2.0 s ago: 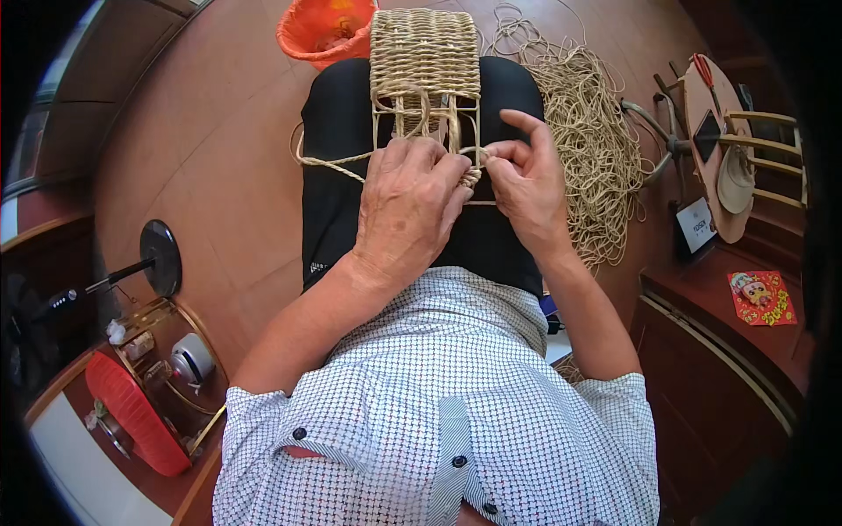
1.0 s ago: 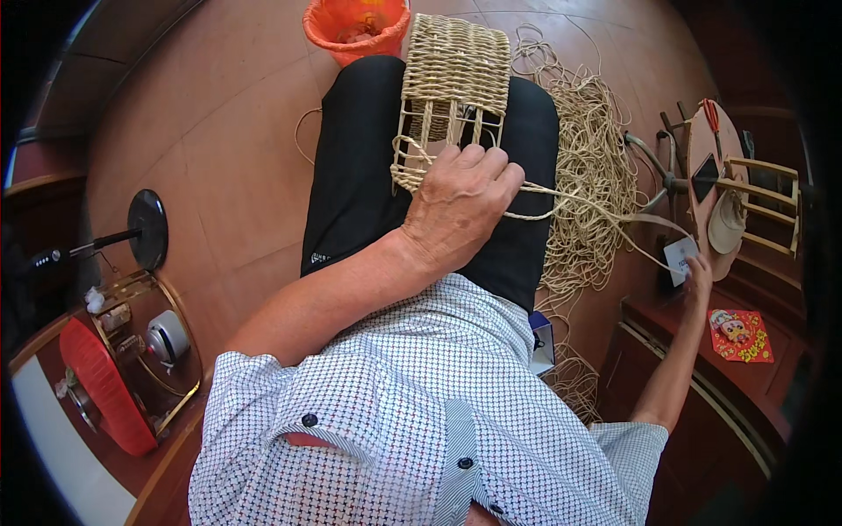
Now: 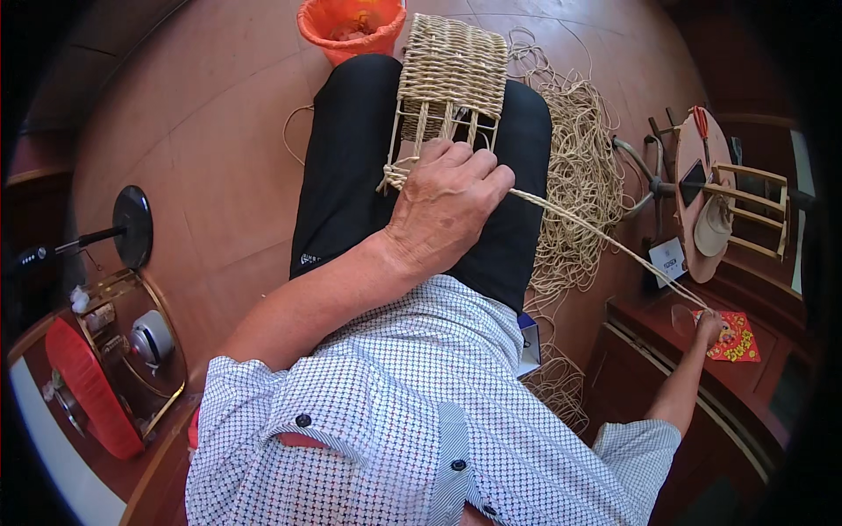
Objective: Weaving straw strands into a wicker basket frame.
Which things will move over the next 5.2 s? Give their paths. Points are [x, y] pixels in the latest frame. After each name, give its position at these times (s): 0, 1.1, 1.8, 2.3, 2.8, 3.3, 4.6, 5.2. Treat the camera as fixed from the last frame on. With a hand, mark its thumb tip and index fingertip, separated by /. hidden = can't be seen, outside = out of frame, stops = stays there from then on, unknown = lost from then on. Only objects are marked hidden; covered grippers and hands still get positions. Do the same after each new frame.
long straw strand: [599, 234] [532, 189] [511, 125] [515, 155] [591, 214] [515, 166] [513, 160] [516, 151]
left hand: [491, 190]/[494, 183] [470, 172]/[462, 167] [464, 184]/[465, 175] [476, 184]/[480, 168] [497, 176]/[485, 174] [461, 169]/[439, 169] [463, 163]/[440, 158] [470, 142]/[458, 131]
right hand: [706, 302]/[708, 303] [663, 236]/[664, 232] [487, 175]/[487, 129] [535, 166]/[529, 132] [716, 284]/[717, 284] [544, 217]/[545, 189] [479, 207]/[478, 177] [468, 197]/[471, 165]

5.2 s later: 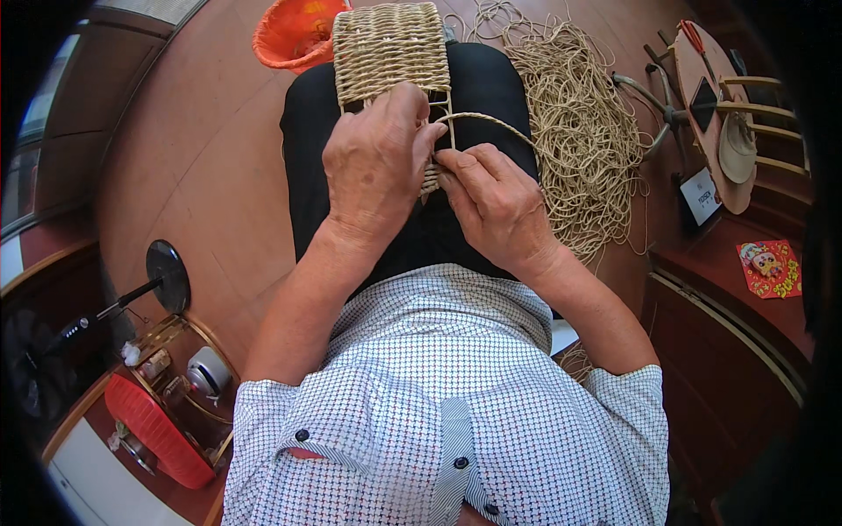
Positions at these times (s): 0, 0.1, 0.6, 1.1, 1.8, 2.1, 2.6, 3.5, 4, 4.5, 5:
woven wicker basket: [392, 87] [394, 88] [399, 91] [401, 96] [409, 94] [408, 96] [403, 94] [392, 92] [389, 99] [398, 90] [411, 95]
long straw strand: [487, 118] [484, 120] [470, 130] [337, 120] [460, 141] [443, 134] [322, 153] [484, 142] [244, 207] [347, 156] [326, 176]
left hand: [436, 123]/[418, 117] [441, 128]/[421, 120] [414, 149]/[409, 125] [295, 122]/[294, 117] [378, 132]/[357, 73] [371, 146]/[349, 81] [264, 159]/[276, 143] [328, 162]/[331, 156] [114, 269]/[112, 278] [327, 167]/[327, 156] [291, 196]/[291, 176]
right hand: [450, 180]/[443, 147] [452, 180]/[445, 153] [450, 176]/[446, 157] [410, 194]/[396, 159] [406, 207]/[396, 163] [403, 205]/[393, 163] [373, 189]/[377, 168] [351, 176]/[370, 179] [354, 185]/[373, 187] [351, 175]/[371, 179] [359, 175]/[379, 183]

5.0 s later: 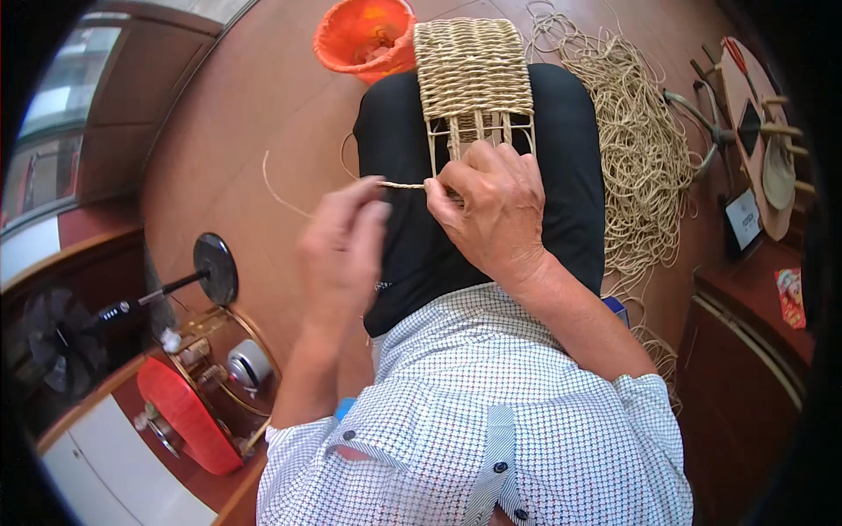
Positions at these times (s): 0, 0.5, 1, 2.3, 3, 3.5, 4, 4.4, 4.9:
woven wicker basket: [476, 108] [493, 98] [499, 88] [507, 98] [497, 95] [495, 96] [495, 92] [495, 92] [496, 101]
long straw strand: [399, 185] [386, 167] [385, 160] [357, 145] [379, 126] [385, 124] [382, 126] [387, 123] [539, 106]
left hand: [364, 202]/[363, 182] [430, 185]/[448, 171] [438, 172]/[459, 159] [208, 176]/[212, 182] [419, 184]/[424, 175] [430, 180]/[436, 171] [431, 170]/[451, 159] [440, 177]/[444, 170] [466, 182]/[465, 173]
right hand: [433, 187]/[453, 196] [466, 177]/[456, 165] [479, 160]/[452, 147] unknown

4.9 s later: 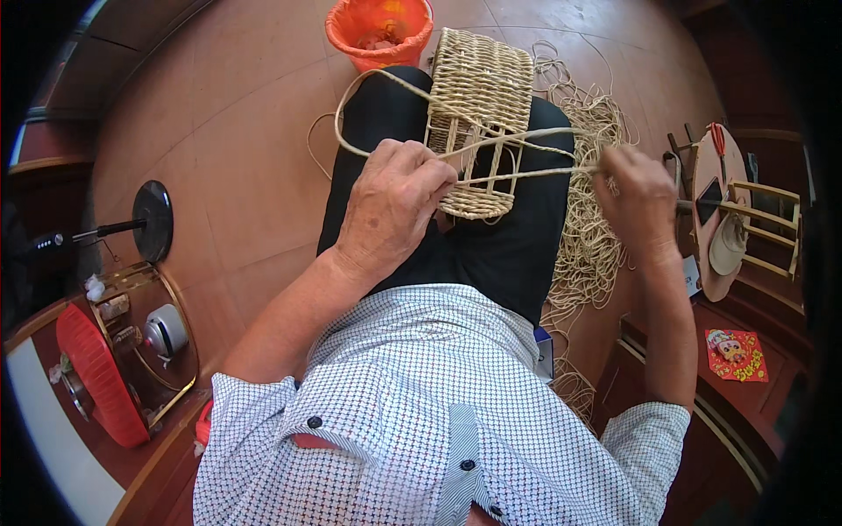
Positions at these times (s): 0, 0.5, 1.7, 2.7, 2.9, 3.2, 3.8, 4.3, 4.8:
woven wicker basket: [479, 121] [477, 120] [468, 120] [444, 117] [444, 114] [455, 130] [460, 124] [453, 119] [438, 118]
long straw strand: [526, 135] [505, 140] [518, 146] [487, 174] [518, 186] [568, 212] [605, 273] [590, 275] [523, 236]
left hand: [445, 184]/[448, 174] [457, 173]/[454, 168] [477, 215]/[497, 181] [475, 225]/[494, 199] [501, 219]/[513, 199] [511, 215]/[506, 214] [518, 217]/[511, 213] [513, 216]/[511, 211] [492, 193]/[487, 188]
right hand: [597, 164]/[611, 167] [545, 180]/[550, 125] [542, 165]/[551, 152] [528, 191]/[521, 165] [537, 192]/[535, 170] [619, 221]/[630, 215] [704, 353]/[702, 358] [722, 380]/[712, 382] [682, 312]/[683, 305]

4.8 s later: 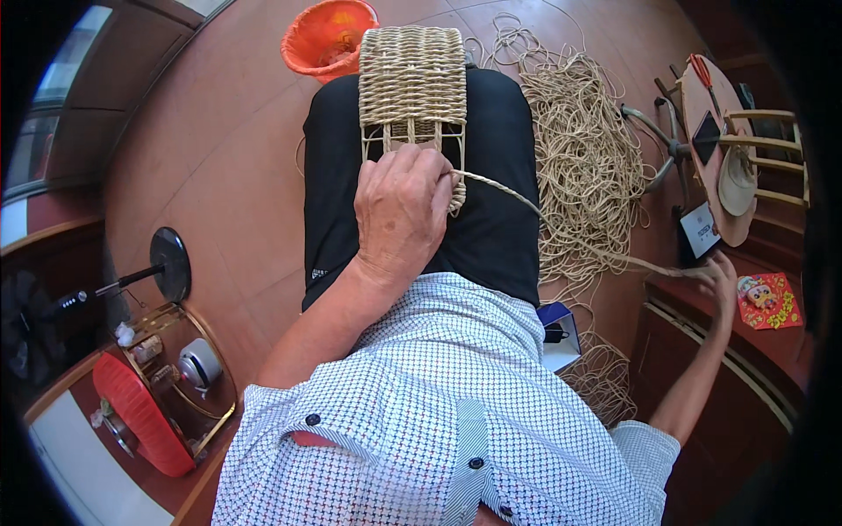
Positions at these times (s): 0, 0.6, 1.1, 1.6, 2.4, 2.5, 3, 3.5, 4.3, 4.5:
long straw strand: [539, 214] [494, 141] [506, 147] [634, 219] [479, 150] [494, 173] [483, 146] [486, 141] [415, 154] [373, 142]
left hand: [446, 177]/[439, 174] [441, 194]/[440, 185] [464, 190]/[462, 175] [466, 182]/[455, 179] [429, 173]/[416, 175] [429, 175]/[416, 176] [431, 172]/[418, 172] [447, 164]/[444, 117] [365, 178]/[369, 146] [335, 148]/[338, 138]
right hand: [719, 267]/[719, 259] [474, 190]/[466, 146] [544, 151]/[535, 122] [772, 276]/[772, 276] [493, 195]/[493, 176] [563, 195]/[564, 185] [465, 206]/[452, 174] [452, 213]/[449, 179] [441, 211]/[429, 178] [423, 219]/[403, 182]

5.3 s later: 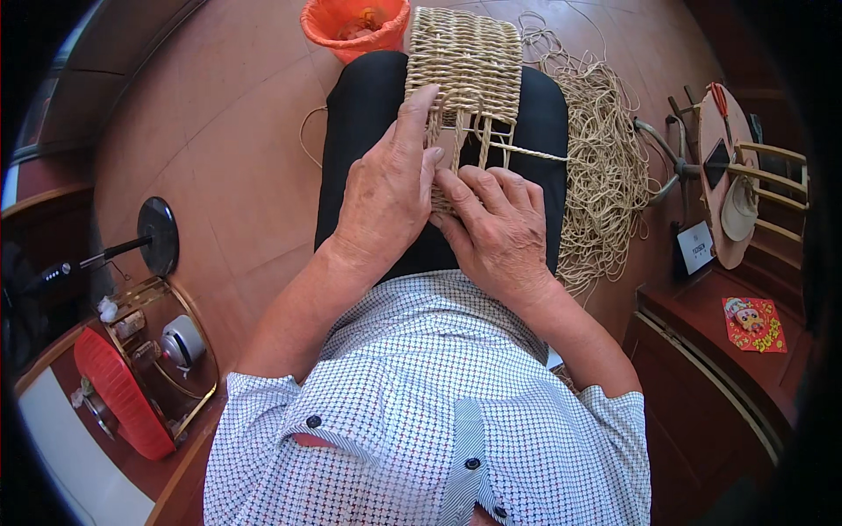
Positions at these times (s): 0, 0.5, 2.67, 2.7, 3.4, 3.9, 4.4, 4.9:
woven wicker basket: [460, 108] [463, 107] [452, 77] [451, 76] [455, 76] [454, 74] [468, 81] [467, 97]
long straw strand: [513, 149] [378, 139] [336, 176] [338, 175] [387, 171] [360, 192] [355, 161] [361, 128]
left hand: [433, 149]/[434, 90] [330, 129]/[343, 111] [413, 179]/[390, 168] [416, 183]/[391, 174] [385, 182]/[369, 162] [224, 151]/[229, 136] [414, 188]/[416, 160] [415, 171]/[420, 151]
right hand: [440, 218]/[443, 172] [444, 209]/[443, 168] [452, 166]/[462, 167] [453, 166]/[462, 167] [444, 171]/[450, 173] [440, 170]/[449, 174] [432, 173]/[441, 177] [448, 172]/[444, 155]

